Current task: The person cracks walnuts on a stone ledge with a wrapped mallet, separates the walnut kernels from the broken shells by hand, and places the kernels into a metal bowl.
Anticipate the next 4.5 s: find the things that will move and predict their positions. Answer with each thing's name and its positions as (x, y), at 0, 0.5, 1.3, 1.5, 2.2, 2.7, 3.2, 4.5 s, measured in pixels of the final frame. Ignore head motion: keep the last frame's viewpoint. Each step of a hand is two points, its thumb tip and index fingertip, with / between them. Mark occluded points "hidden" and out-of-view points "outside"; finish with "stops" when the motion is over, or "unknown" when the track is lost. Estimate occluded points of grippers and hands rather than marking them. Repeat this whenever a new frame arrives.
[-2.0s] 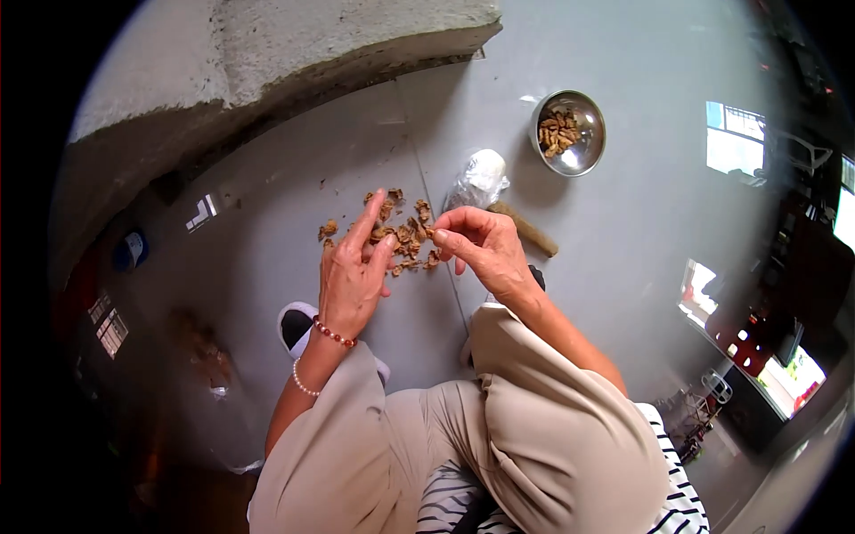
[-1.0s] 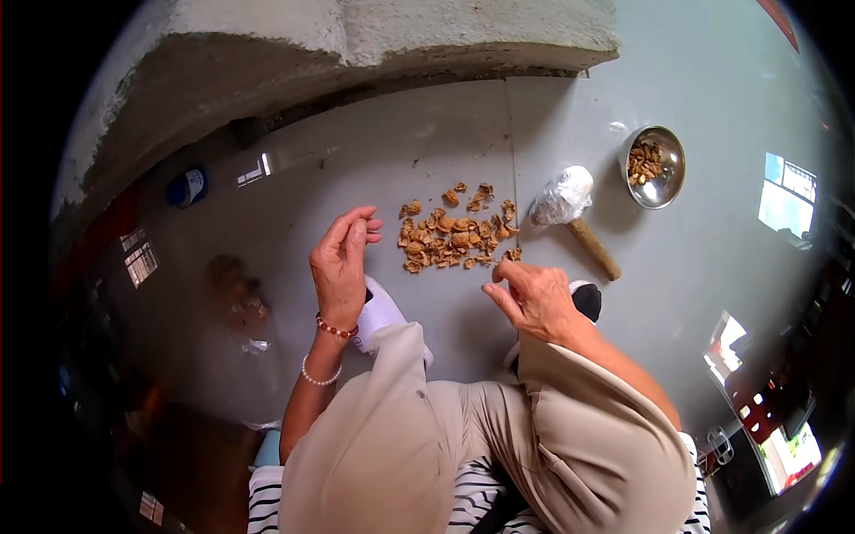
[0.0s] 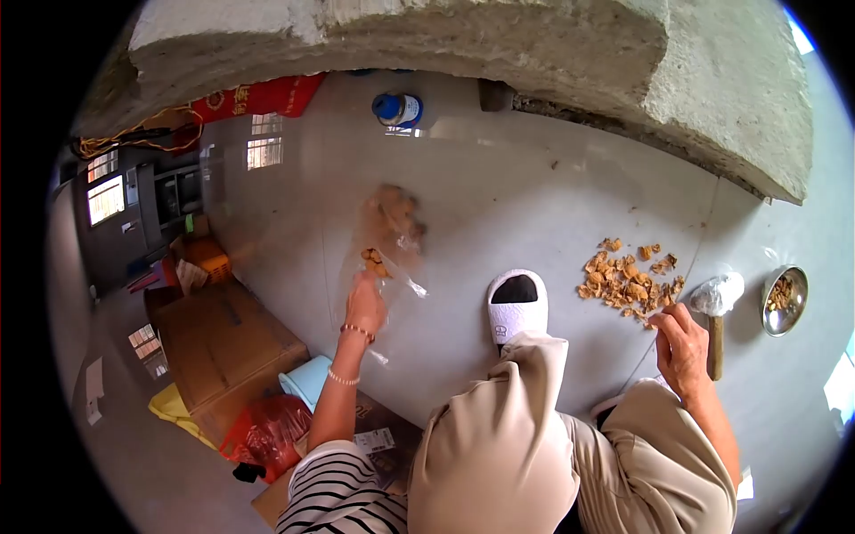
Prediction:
mallet with plastic-wrapped head: (716, 311) (716, 311) (745, 306) (801, 244) (781, 160) (794, 167) (799, 181) (804, 197)
brown walnut: hidden hidden hidden hidden hidden hidden (741, 129) (747, 146)
left hand: (373, 282)/(375, 273) (390, 256)/(386, 249) (721, 188)/(724, 166) (742, 144)/(745, 120) (738, 135)/(738, 113) (735, 137)/(736, 115) (740, 139)/(746, 122) (744, 155)/(751, 135)
right hand: (667, 332)/(657, 323) (712, 367)/(728, 355) (730, 345)/(727, 352) (786, 294)/(774, 305) (779, 209)/(774, 233) (792, 222)/(776, 239) (794, 233)/(775, 249) (795, 245)/(778, 272)

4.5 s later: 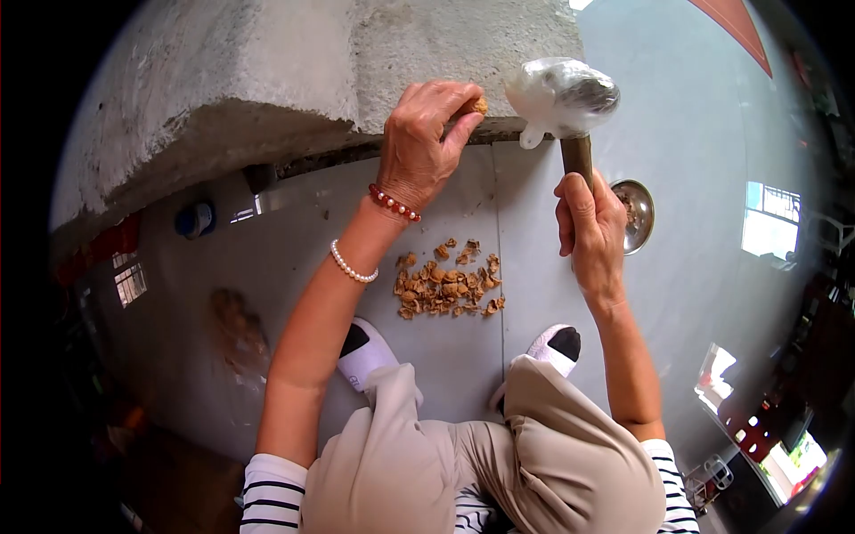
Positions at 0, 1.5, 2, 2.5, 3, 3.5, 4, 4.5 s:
mallet with plastic-wrapped head: (568, 116) (555, 228) (556, 260) stops
brown walnut: (474, 105) (449, 152) (462, 290) (469, 301) (468, 303) (459, 303) (471, 314) (473, 314)
walnut half in shell: hidden hidden hidden hidden hidden (480, 314) (485, 322) (489, 330)
left hand: (476, 116)/(475, 92) (453, 168)/(453, 128) (448, 281)/(463, 276) (466, 303)/(470, 291) (464, 307)/(465, 294) (449, 295)/(463, 286) (461, 304)/(468, 302) (465, 312)/(468, 303)
right hand: (570, 173)/(569, 208) (561, 265)/(577, 262) (551, 290)/(568, 273) (474, 309)/(476, 295) (476, 312)/(481, 300) (486, 313)/(480, 304) (486, 313)/(483, 305) (486, 305)/(481, 301)

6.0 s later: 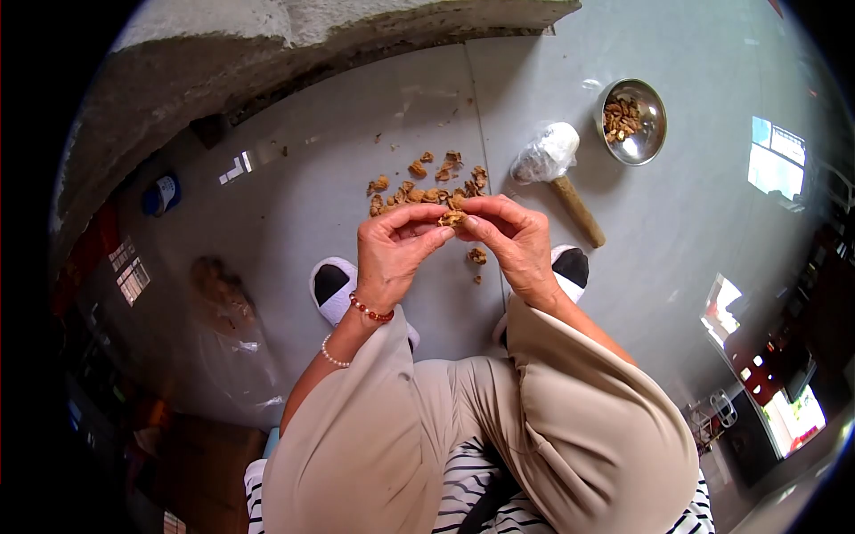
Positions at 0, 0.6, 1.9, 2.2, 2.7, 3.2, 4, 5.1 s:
brown walnut: (453, 219) (453, 219) (458, 226) (455, 233) (454, 240) (449, 247) (445, 248) (458, 237)
left hand: (446, 231)/(445, 210) (443, 230)/(447, 209) (450, 233)/(455, 215) (444, 236)/(450, 225) (442, 235)/(454, 228) (438, 236)/(451, 233) stops
right hand: (471, 218)/(462, 206) (467, 223)/(460, 210) (464, 232)/(460, 217) (458, 241)/(461, 226) (458, 240)/(464, 231) (456, 246)/(461, 235) (456, 246)/(455, 235) (466, 244)/(467, 233)

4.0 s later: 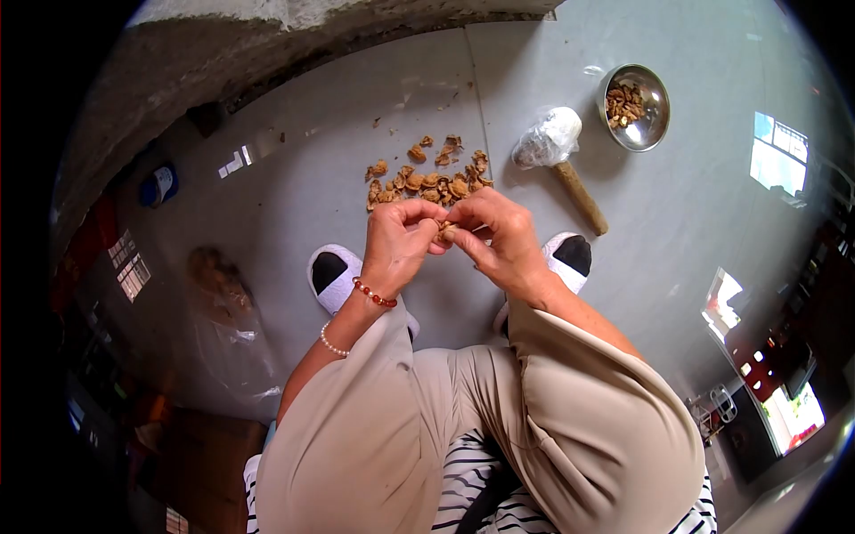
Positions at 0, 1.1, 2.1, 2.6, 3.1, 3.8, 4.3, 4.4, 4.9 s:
brown walnut: (445, 232) (458, 220) (458, 229) (458, 229) (450, 229) (454, 218) (478, 199) (472, 202) (457, 214)
left hand: (438, 219)/(448, 211) (451, 229)/(446, 212) (447, 234)/(445, 216) (448, 231)/(445, 218) (440, 228)/(438, 223) (436, 215)/(442, 202) (440, 217)/(441, 202) stops
right hand: (456, 230)/(455, 218) (466, 227)/(468, 216) (466, 233)/(462, 219) (466, 232)/(461, 219) (457, 235)/(456, 222) (461, 226)/(462, 210) (492, 192)/(481, 190) (487, 194)/(479, 195) (468, 212)/(465, 199)

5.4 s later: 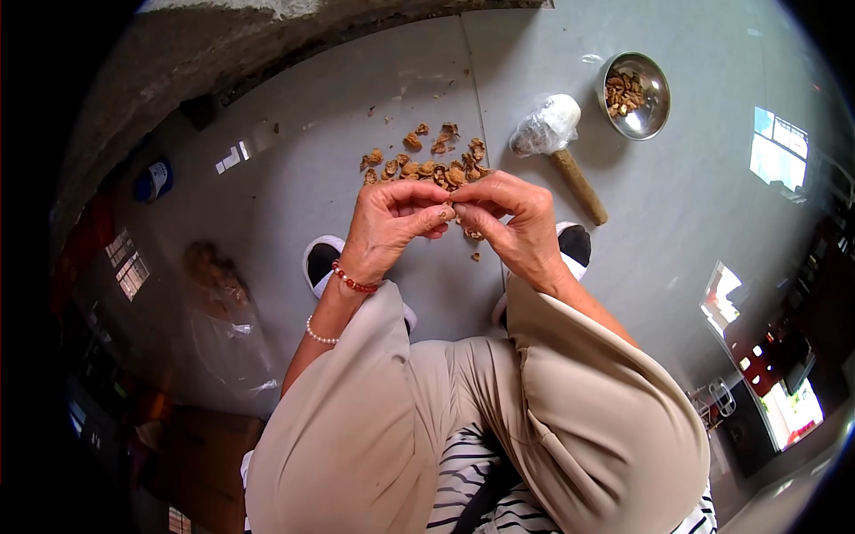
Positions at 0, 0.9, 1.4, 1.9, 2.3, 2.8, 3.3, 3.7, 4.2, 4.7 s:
brown walnut: (450, 211) (453, 211) (448, 201) (448, 201) (448, 201) (455, 202) (453, 206) (458, 189) hidden hidden
shelled walnut kernel: hidden hidden hidden hidden hidden (430, 198) (426, 190) (422, 184) (417, 175) hidden
left hand: (443, 209)/(446, 194) (443, 201)/(451, 196) (436, 198)/(447, 186) (445, 208)/(444, 193) (444, 207)/(444, 195) (430, 193)/(442, 184) (439, 197)/(447, 191) (432, 185)/(439, 186) (376, 137)/(438, 161) (524, 214)/(521, 179)
right hand: (463, 208)/(457, 194) (472, 208)/(469, 201) (473, 206)/(471, 186) (459, 207)/(457, 197) (457, 204)/(456, 199) (470, 197)/(462, 184) (461, 200)/(454, 191) (468, 186)/(464, 178) (493, 151)/(461, 173) (499, 140)/(467, 163)

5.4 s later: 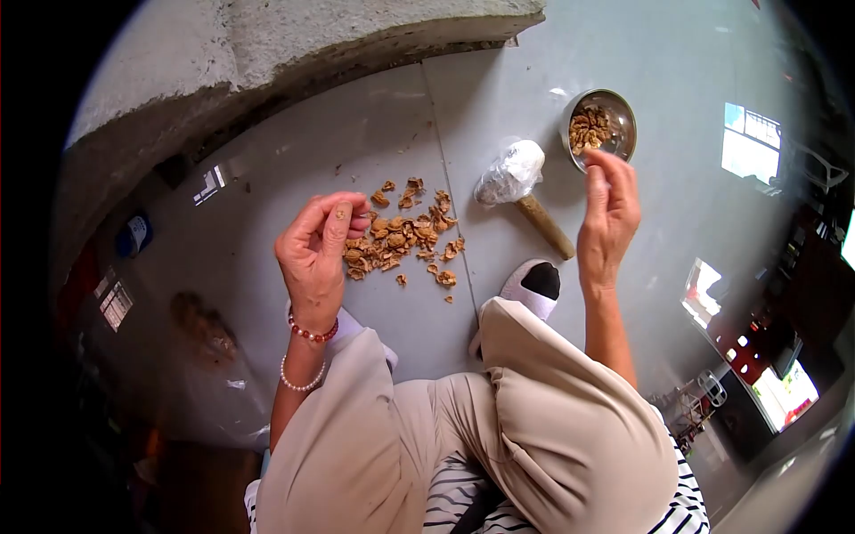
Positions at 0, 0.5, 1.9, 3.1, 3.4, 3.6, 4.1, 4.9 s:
walnut half in shell: (445, 278) (441, 274) (425, 254) (430, 245) (432, 253) (428, 254) (430, 258) (413, 248)
left hand: (346, 203)/(361, 197) (350, 205)/(364, 196) (417, 262)/(421, 239) (424, 255)/(424, 232) (428, 264)/(427, 238) (421, 256)/(421, 235) (418, 257)/(424, 244) (393, 243)/(412, 237)
right hand: (590, 169)/(587, 153) (450, 296)/(444, 273) (436, 273)/(444, 250) (438, 257)/(436, 236) (447, 251)/(440, 243) (444, 251)/(435, 242) (442, 258)/(431, 244) (450, 246)/(444, 227)

